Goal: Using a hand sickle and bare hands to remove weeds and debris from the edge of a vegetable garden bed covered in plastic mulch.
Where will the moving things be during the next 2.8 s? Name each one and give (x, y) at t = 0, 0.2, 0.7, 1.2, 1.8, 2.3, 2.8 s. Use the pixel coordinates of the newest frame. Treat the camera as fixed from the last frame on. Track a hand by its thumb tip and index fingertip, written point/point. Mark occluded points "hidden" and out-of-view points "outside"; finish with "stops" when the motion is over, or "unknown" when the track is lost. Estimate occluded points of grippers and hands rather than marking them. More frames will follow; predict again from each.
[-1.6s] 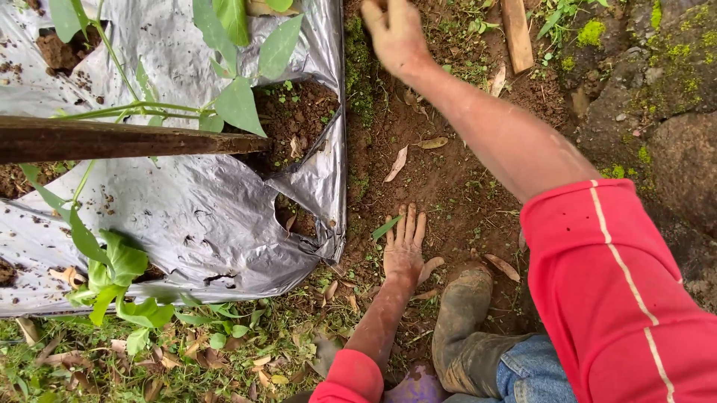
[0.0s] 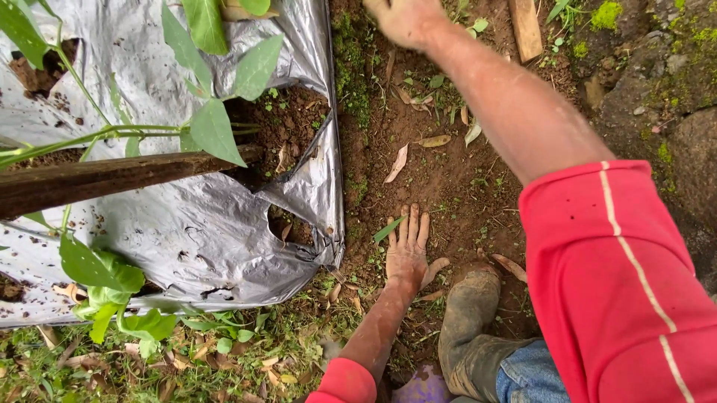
clump of loose green weeds: (462, 25) (429, 38) (407, 54) (408, 101) (380, 163) (374, 172) (374, 177)
narrow pinkish dry leaf: (397, 163) (397, 163) (397, 163) (397, 163) (392, 178) (393, 177) hidden
pale curled dry leaf: (502, 77) (502, 77) (502, 77) (488, 109) (483, 117) (483, 117) hidden
left hand: (450, 259)/(425, 213) (449, 261)/(424, 215) (451, 260)/(426, 214) (449, 262)/(425, 216) (449, 262)/(424, 215) (451, 261)/(427, 214) (440, 205)/(408, 137)
right hand: outside/(368, 12) (379, 69)/(378, 62) (385, 97)/(390, 70) (429, 129)/(434, 100) (388, 151)/(383, 132) (395, 135)/(397, 99) (432, 144)/(440, 107)

